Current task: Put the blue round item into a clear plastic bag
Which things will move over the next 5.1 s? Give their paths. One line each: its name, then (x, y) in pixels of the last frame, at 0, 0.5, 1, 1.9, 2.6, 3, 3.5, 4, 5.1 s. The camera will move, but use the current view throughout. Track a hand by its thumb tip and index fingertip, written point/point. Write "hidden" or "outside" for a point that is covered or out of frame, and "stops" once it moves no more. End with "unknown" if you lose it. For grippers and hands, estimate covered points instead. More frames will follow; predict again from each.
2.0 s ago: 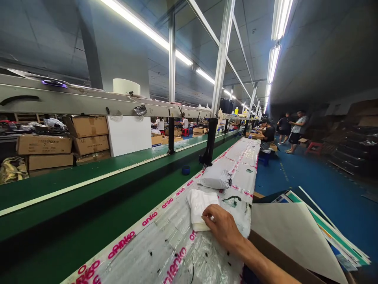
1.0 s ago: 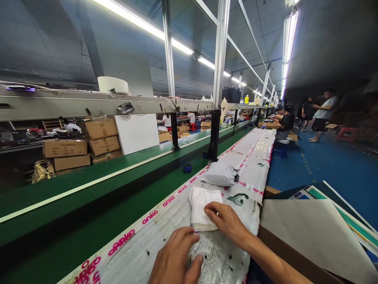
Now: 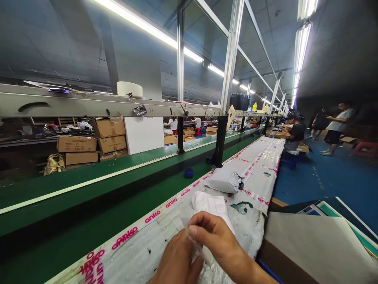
clear plastic bag: (196, 235) (153, 269) (144, 274) (145, 261) (139, 244) (139, 251) (137, 255) (139, 252) (143, 250)
left hand: (194, 254)/(197, 249) (161, 253)/(153, 263) (146, 257)/(143, 251) (128, 257)/(143, 253) (129, 258)/(136, 264) (124, 263)/(131, 267) (119, 257)/(125, 263) (115, 266)/(131, 245) (118, 263)/(134, 249)
right hand: (190, 231)/(193, 232) (149, 242)/(158, 244) (134, 249)/(144, 249) (158, 243)/(152, 255) (152, 240)/(137, 225) (146, 236)/(143, 232) (153, 245)/(133, 233) (151, 243)/(140, 243) (153, 241)/(143, 234)

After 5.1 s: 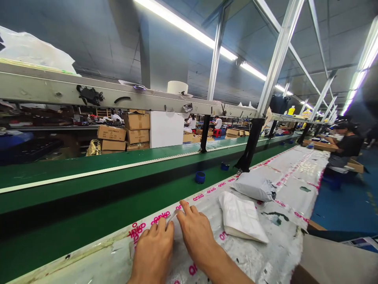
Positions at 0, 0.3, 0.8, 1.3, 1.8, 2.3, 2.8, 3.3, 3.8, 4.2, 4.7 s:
blue round item: (200, 177) (200, 177) (200, 177) (184, 178) (152, 244) (156, 236) (170, 232) (165, 236) (139, 248) (135, 250) (149, 261)
clear plastic bag: (177, 229) (173, 230) (176, 228) (176, 228) (175, 221) (177, 238) (181, 229) (179, 226) (167, 235) (171, 233) (178, 246)
left hand: (160, 233)/(170, 226) (158, 234)/(166, 219) (161, 231)/(169, 218) (160, 232)/(169, 218) (162, 236)/(170, 215) (165, 242)/(173, 212) (180, 238)/(188, 217) (185, 252)/(176, 209) (185, 236)/(179, 223) (182, 234)/(174, 219) (174, 224)/(181, 227)
right hand: (186, 223)/(177, 216) (186, 225)/(175, 217) (192, 179)/(192, 172) (191, 177)/(195, 172) (192, 241)/(181, 214) (185, 236)/(184, 209) (193, 234)/(188, 212) (188, 236)/(186, 212) (176, 234)/(175, 218) (186, 232)/(179, 227) (186, 233)/(182, 234)

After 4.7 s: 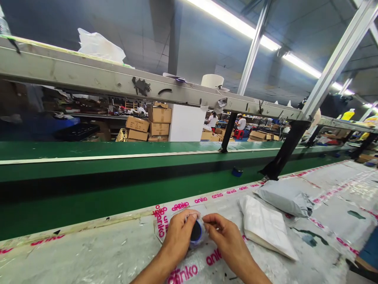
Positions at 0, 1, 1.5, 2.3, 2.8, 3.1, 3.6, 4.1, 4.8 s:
blue round item: (196, 231) (194, 240) (198, 242) (196, 242) (196, 242) (198, 241) (201, 234) (201, 235) (207, 237)
clear plastic bag: (198, 232) (194, 240) (198, 239) (198, 236) (196, 237) (199, 238) (201, 232) (206, 232) (209, 239)
left hand: (196, 212)/(202, 216) (197, 208)/(202, 215) (202, 212)/(206, 220) (186, 202)/(201, 211) (187, 203)/(202, 214) (203, 215)/(208, 216) (213, 246)/(211, 228) (210, 241)/(210, 231) (216, 242)/(218, 225)
right hand: (207, 223)/(202, 222) (206, 240)/(206, 241) (202, 245)/(204, 228) (201, 246)/(201, 232) (201, 233)/(197, 233) (207, 225)/(202, 228) (206, 223)/(201, 228) (202, 229)/(207, 216) (211, 222)/(209, 227)

